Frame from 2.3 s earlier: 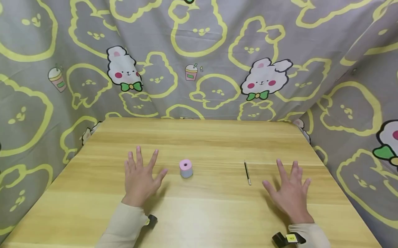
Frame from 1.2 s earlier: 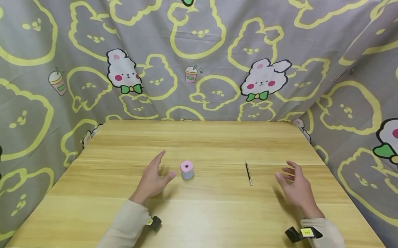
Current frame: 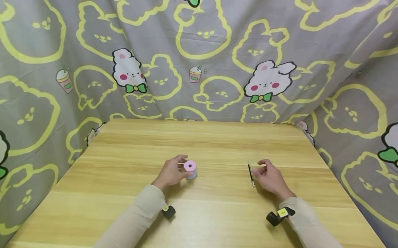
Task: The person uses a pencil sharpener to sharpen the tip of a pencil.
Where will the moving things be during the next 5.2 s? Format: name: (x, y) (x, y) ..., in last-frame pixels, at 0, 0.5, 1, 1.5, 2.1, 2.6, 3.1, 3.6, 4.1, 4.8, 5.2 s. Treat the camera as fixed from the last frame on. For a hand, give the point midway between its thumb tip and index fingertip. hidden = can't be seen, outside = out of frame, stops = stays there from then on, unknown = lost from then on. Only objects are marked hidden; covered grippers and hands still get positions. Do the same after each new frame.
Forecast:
pink and lavender pencil sharpener: (191, 169) (191, 169) (191, 168) (192, 163) (198, 157) (205, 154) (210, 155) (213, 158) (214, 157) stops
black pencil: (251, 174) (251, 174) (249, 173) (253, 166) (247, 159) (240, 156) (234, 158) (230, 158) stops
left hand: (190, 167) (194, 172) (194, 172) (196, 167) (201, 159) (208, 156) (214, 157) (218, 160) (221, 160) stops
right hand: (257, 168) (251, 175) (253, 177) (255, 169) (251, 161) (243, 158) (236, 159) (230, 159) stops

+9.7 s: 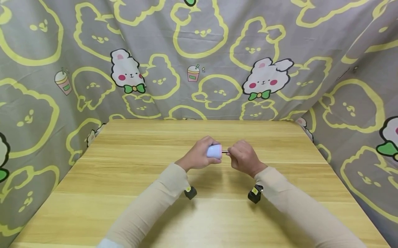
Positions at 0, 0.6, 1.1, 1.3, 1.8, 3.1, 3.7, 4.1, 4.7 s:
black pencil: (228, 153) (227, 151) (227, 147) (228, 148) (228, 151) (228, 145) (230, 146) (229, 151) (228, 150)

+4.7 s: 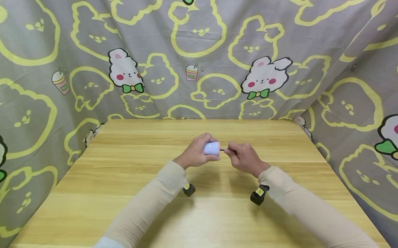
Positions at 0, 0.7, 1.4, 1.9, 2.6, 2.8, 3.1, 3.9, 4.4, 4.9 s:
right hand: (228, 153) (230, 148) (225, 144) (227, 147) (223, 148) (225, 144) (231, 145) (226, 145) (231, 149) (228, 153)

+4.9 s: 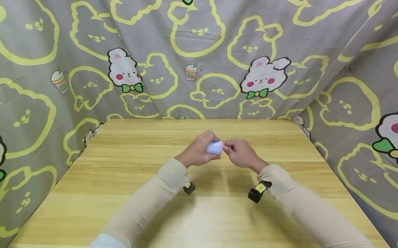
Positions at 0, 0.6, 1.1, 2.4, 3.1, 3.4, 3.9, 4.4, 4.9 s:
black pencil: (228, 148) (228, 144) (229, 147) (230, 141) (231, 143) (230, 145) (229, 139) (231, 142) (230, 145)
right hand: (227, 152) (226, 144) (228, 146) (229, 141) (230, 144) (229, 147) (229, 139) (231, 140) (230, 145)

